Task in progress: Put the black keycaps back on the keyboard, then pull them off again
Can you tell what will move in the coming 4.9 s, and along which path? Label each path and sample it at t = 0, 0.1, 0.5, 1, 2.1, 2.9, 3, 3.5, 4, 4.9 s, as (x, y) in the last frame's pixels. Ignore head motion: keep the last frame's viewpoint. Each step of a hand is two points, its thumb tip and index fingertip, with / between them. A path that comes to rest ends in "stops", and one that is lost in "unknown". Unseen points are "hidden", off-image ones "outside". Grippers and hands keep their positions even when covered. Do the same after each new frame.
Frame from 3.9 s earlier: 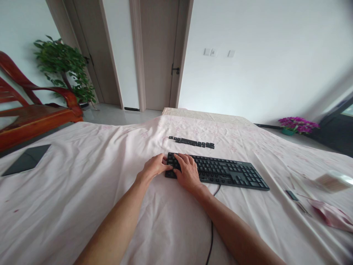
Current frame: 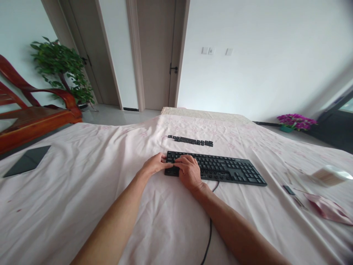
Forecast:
right hand: (181, 168)/(172, 165) (181, 167)/(172, 163) (173, 167)/(172, 166) (171, 168)/(171, 165) (177, 163)/(175, 164) (178, 163)/(175, 163) (178, 162)/(176, 161) (178, 162)/(174, 158) (176, 160)/(174, 158) (175, 160)/(173, 162)

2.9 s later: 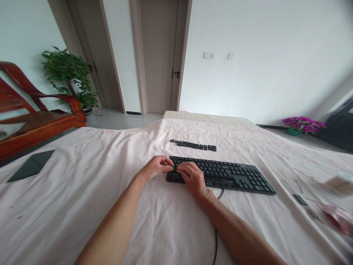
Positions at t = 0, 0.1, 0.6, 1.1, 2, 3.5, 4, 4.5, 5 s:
left hand: (173, 169)/(172, 166) (174, 167)/(173, 166) (175, 161)/(173, 162) (173, 158)/(174, 160) (170, 165)/(173, 163) (169, 174)/(171, 170) stops
right hand: (180, 170)/(177, 169) (181, 168)/(178, 167) (180, 168)/(176, 164) (178, 166)/(176, 164) (178, 166)/(176, 168) (176, 174)/(174, 176) stops

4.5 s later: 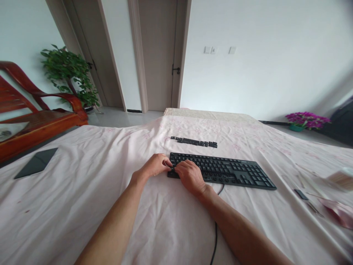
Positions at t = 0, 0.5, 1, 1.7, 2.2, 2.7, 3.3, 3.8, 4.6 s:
left hand: (170, 170)/(172, 167) (170, 169)/(172, 167) (170, 168)/(171, 166) (171, 162)/(169, 164) (172, 164)/(168, 162) unknown
right hand: (177, 169)/(176, 173) (175, 170)/(175, 174) (175, 171)/(175, 174) (187, 167)/(176, 164) (182, 170)/(174, 171) (188, 167)/(177, 164) (191, 154)/(186, 151) (184, 140)/(181, 141) (178, 140)/(177, 142)

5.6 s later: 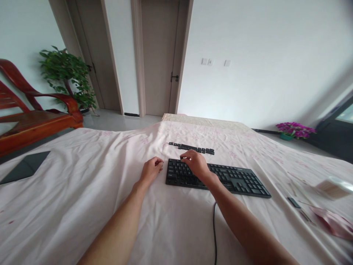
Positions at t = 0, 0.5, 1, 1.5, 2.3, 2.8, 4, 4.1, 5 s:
small black keycap: (183, 160) (179, 175) stops
small black keycap: (180, 148) (180, 148) (180, 148) (180, 148) (180, 148) (180, 148) (183, 156) (183, 156) (183, 174)
right hand: (183, 159)/(181, 157) (180, 177)/(177, 175) (179, 178)/(178, 178) (179, 177)/(180, 181) (190, 159)/(183, 157) (184, 148)/(180, 146) (184, 156)/(182, 155) (184, 156)/(182, 155) (185, 176)/(181, 174)

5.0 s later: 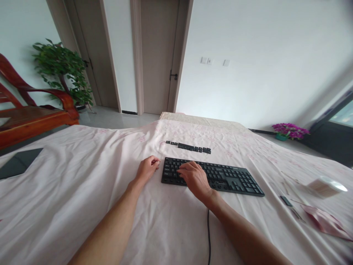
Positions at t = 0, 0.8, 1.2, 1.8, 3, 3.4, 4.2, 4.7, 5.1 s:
small black keycap: (179, 147) (179, 147) (179, 147) (179, 147) (179, 153) (179, 153) (184, 175) stops
right hand: (181, 174)/(177, 173) (180, 177)/(178, 179) (186, 181)/(175, 176) (187, 154)/(182, 149) (181, 151)/(179, 152) (180, 154)/(179, 152) (185, 176)/(183, 175) (184, 178)/(186, 180) (187, 178)/(185, 181)

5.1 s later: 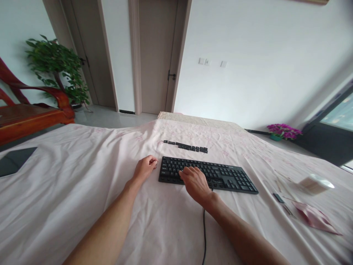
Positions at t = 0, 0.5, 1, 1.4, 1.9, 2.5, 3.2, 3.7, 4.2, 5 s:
small black keycap: (179, 146) (179, 146) (179, 146) (179, 146) (179, 146) (181, 154) (184, 158) (185, 173) stops
right hand: (184, 177)/(182, 179) (189, 178)/(181, 176) (189, 155)/(185, 152) (183, 146)/(181, 146) (181, 145)/(180, 147) (183, 153)/(182, 153) (184, 158)/(182, 157) (186, 175)/(183, 175) (186, 176)/(186, 179) (189, 180)/(182, 177)

